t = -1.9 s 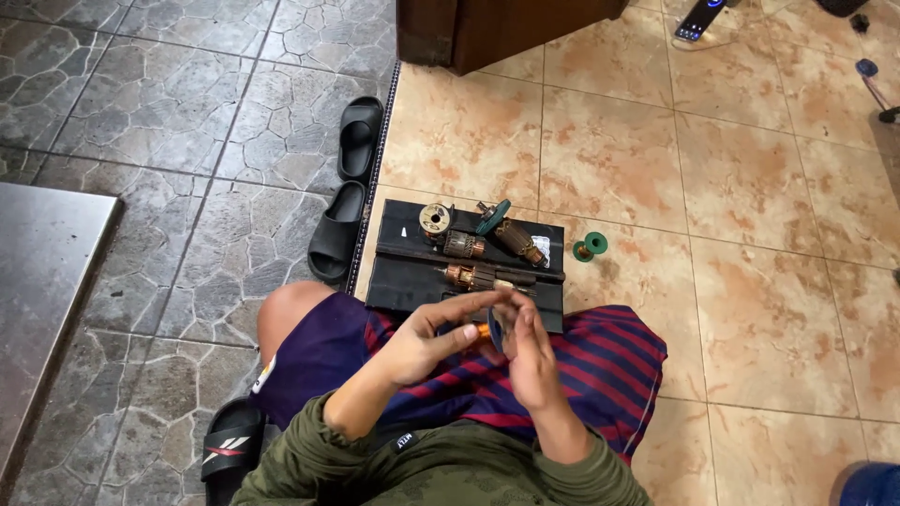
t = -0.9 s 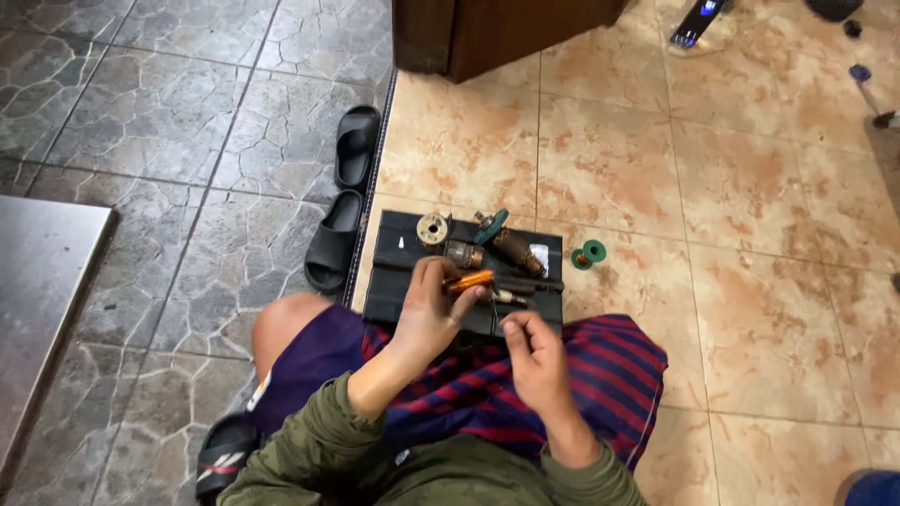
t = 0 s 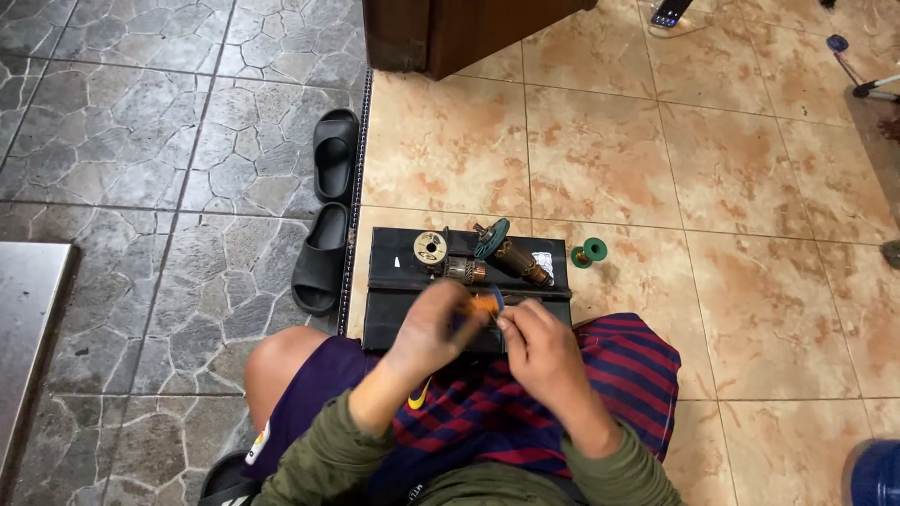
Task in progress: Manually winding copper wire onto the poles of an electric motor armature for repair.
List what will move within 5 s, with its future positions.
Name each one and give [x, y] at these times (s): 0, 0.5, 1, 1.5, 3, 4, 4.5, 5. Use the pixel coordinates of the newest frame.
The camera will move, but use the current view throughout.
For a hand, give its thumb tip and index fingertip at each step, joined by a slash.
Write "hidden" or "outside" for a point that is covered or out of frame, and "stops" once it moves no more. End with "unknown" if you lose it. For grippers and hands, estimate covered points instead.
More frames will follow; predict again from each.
blue spool of copper wire: [482, 304] [478, 310] [462, 294] [460, 292] [460, 285] [446, 278] stops
left hand: [483, 317]/[469, 311] [493, 326]/[485, 306] [462, 288]/[474, 308] [456, 280]/[474, 298] [455, 281]/[472, 293] [440, 272]/[459, 284] stops
right hand: [501, 319]/[500, 324] [492, 328]/[495, 344] [509, 322]/[503, 307] [501, 333]/[491, 327] [466, 348]/[482, 350] [520, 333]/[504, 333] [500, 347]/[501, 360] [540, 312]/[533, 319]

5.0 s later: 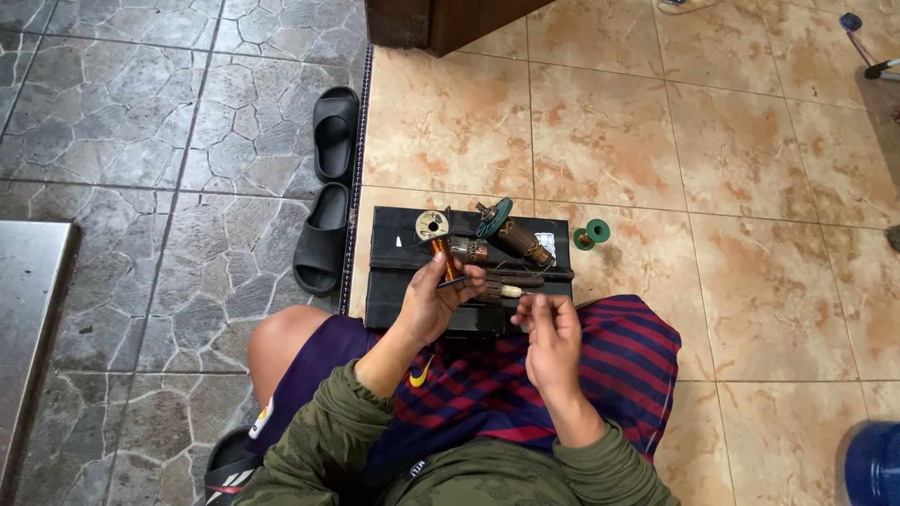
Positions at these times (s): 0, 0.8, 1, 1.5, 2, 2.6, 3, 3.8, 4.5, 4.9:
blue spool of copper wire: [444, 260] [442, 258] [442, 259] [445, 261] [444, 261] [448, 263] [445, 261] [443, 262] [457, 280] [469, 290]
left hand: [436, 254]/[457, 265] [431, 252]/[451, 263] [434, 253]/[454, 264] [436, 256]/[456, 267] [436, 256]/[455, 266] [440, 256]/[459, 267] [437, 256]/[456, 267] [438, 254]/[456, 266] [458, 271]/[474, 292] [479, 292]/[486, 299]
right hand: [541, 295]/[535, 303] [485, 339]/[478, 335] [521, 318]/[503, 321] [497, 327]/[491, 310] [482, 336]/[479, 337] [484, 325]/[491, 311] [483, 322]/[482, 321] [485, 335]/[477, 336] [587, 298]/[588, 289] [593, 374]/[582, 386]

